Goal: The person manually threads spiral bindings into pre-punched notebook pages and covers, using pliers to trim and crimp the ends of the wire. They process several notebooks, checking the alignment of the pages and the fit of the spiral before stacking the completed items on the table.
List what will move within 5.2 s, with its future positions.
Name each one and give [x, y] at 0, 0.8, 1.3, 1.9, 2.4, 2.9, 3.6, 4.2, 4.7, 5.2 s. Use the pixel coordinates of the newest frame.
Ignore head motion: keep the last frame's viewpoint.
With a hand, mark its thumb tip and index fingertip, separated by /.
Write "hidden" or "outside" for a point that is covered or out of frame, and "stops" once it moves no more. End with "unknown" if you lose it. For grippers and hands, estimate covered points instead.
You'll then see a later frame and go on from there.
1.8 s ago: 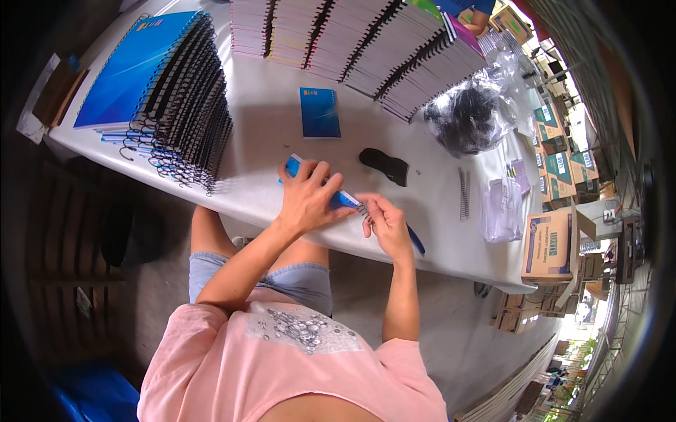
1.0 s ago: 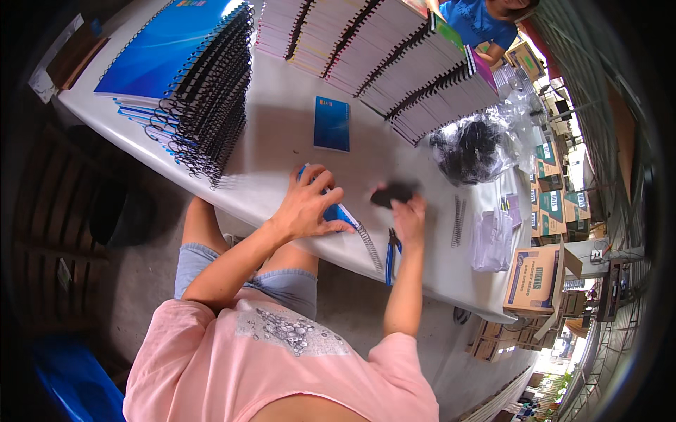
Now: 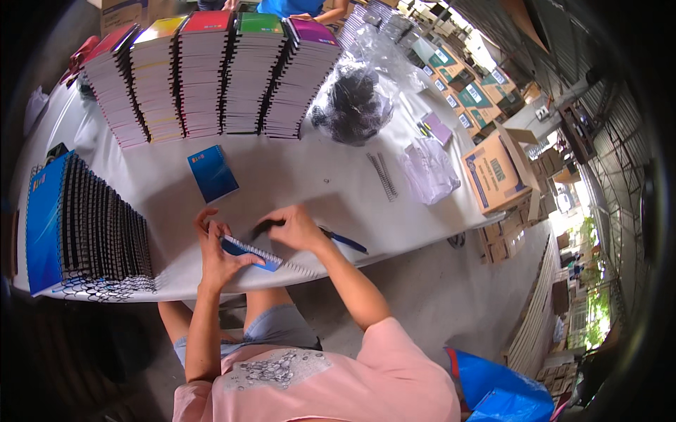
blue notebook: [245, 253] [232, 256] [238, 241] [231, 227] [230, 220] [226, 250] [39, 223] [39, 227] [46, 226] [46, 226]
black rubber pad: [264, 227] [213, 240] [302, 186] stops
blue-handled pliers: [340, 239] [340, 239] [336, 259] [269, 260] [239, 290] [336, 241] [328, 246] [318, 252] stops
black spiral wire coil: [283, 264] [252, 258] [240, 225] [235, 222] [231, 221] [215, 236] [19, 252] [16, 234] [24, 236] [24, 236]
left hand: [265, 261]/[227, 234] [244, 260]/[218, 221] [209, 227]/[197, 216] [226, 241]/[213, 232] [225, 252]/[213, 243] [180, 249]/[143, 226] [35, 297]/[15, 254] [40, 286]/[30, 226] unknown
right hand: [270, 239]/[256, 229] [225, 236]/[223, 229] [322, 231]/[341, 204] [275, 269]/[273, 240] [254, 277]/[236, 265] [307, 235]/[314, 211] [47, 136]/[67, 108] [86, 114]/[72, 145] [211, 168]/[240, 142] [218, 192]/[231, 155]

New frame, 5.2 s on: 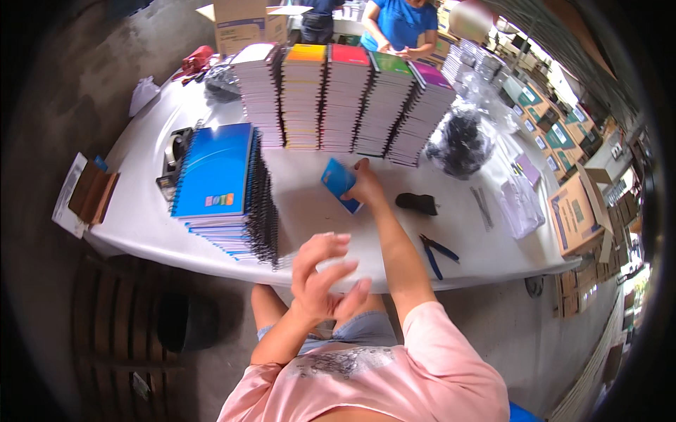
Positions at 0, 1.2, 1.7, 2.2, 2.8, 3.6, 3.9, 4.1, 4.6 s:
blue notebook: [342, 185] [360, 240] [357, 241] [355, 238] [361, 243] [359, 244] [361, 244] [357, 244] [365, 240]
black rubber pad: [416, 203] [416, 203] [416, 203] [416, 203] [411, 201] [405, 255] [382, 234] [379, 235] [364, 215]
black spiral wire coil: hidden [477, 197] [401, 246] [402, 250] [406, 262] [404, 266] [402, 261] [394, 261] [375, 241]
left hand: [368, 284]/[347, 261] [384, 250]/[363, 241] [384, 249]/[363, 242] [388, 251]/[365, 238] [383, 253]/[360, 240] [379, 258]/[357, 243] [374, 254]/[352, 233] [375, 253]/[350, 229] [373, 252]/[338, 215]
right hand: [341, 199]/[356, 169] [473, 208]/[470, 185] [396, 247]/[391, 240] [395, 253]/[392, 241] [412, 213]/[409, 197] [394, 241]/[382, 235] [390, 234]/[380, 228] [385, 237]/[374, 230] [369, 225]/[358, 218]

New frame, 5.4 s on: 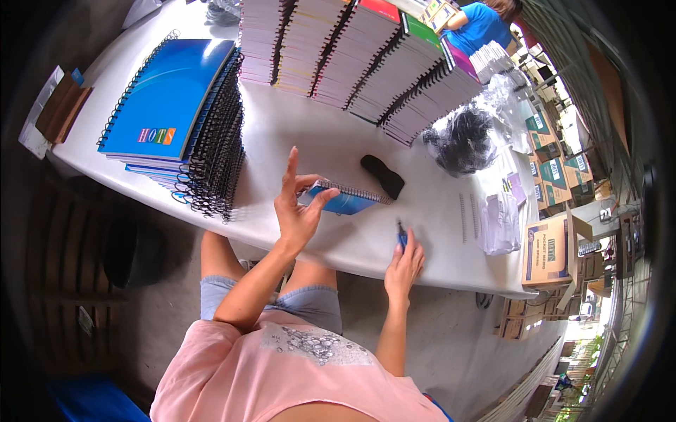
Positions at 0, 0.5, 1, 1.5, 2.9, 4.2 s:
blue notebook: [343, 199] [336, 194] [341, 177] [357, 180] [198, 91] [199, 92]
blue-handled pliers: [402, 238] [365, 222] [342, 246] [418, 239] stops
black spiral wire coil: [351, 191] [344, 188] [346, 180] [355, 164] [243, 95] [237, 96]
left hand: [339, 193]/[298, 149] [331, 193]/[283, 152] [322, 196]/[295, 174] [335, 182]/[298, 143] [151, 147]/[116, 106] [140, 212]/[133, 150]
right hand: [398, 246]/[411, 229] [351, 229]/[357, 203] [355, 232]/[334, 219] [401, 228]/[415, 206] [240, 32]/[221, 31] [270, 88]/[260, 85]

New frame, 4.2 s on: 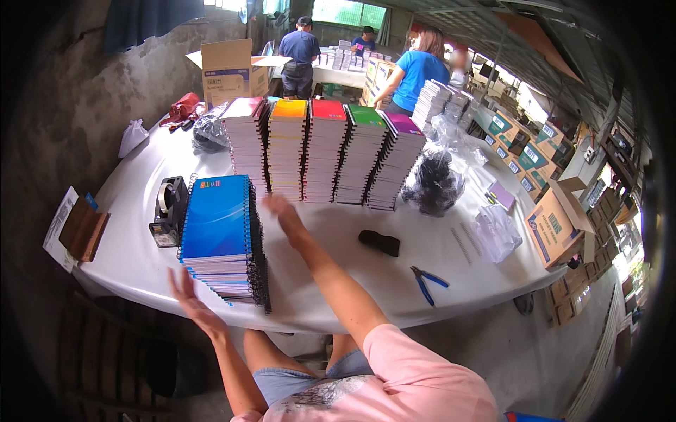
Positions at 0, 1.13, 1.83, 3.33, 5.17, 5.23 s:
blue notebook: [217, 216] [221, 201] hidden hidden hidden hidden
blue-handled pliers: [426, 281] [426, 281] [405, 283] [287, 331] stops
stack of blue spiral notebooks: [227, 248] [244, 262] [257, 301] stops
left hand: [202, 312]/[178, 268] [247, 321]/[228, 299] [255, 329]/[251, 327] [256, 330]/[256, 330] [259, 333]/[256, 332] [260, 336]/[257, 335]
right hand: [272, 203]/[263, 202] [289, 286]/[286, 268] [405, 288]/[409, 270] [297, 328]/[296, 323] stops

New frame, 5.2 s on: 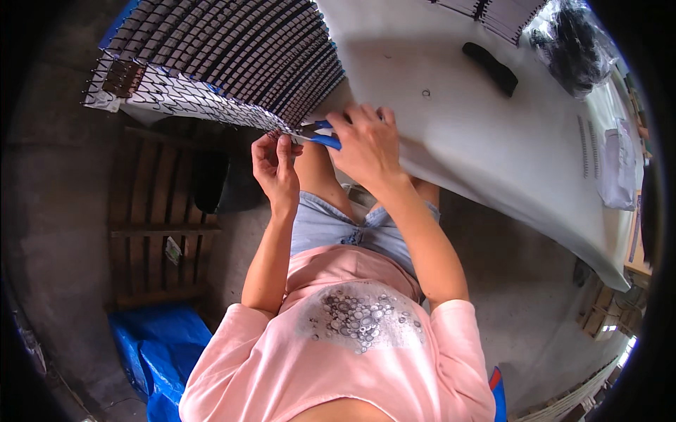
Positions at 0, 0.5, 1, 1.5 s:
blue-handled pliers: [320, 134] [312, 133] [332, 134] [334, 131]
left hand: [283, 138]/[281, 136] [281, 139]/[278, 137] [305, 167]/[316, 163] [290, 143]/[274, 133]
right hand: [335, 140]/[336, 124] [320, 140]/[322, 122] [338, 139]/[338, 120] [345, 137]/[344, 107]

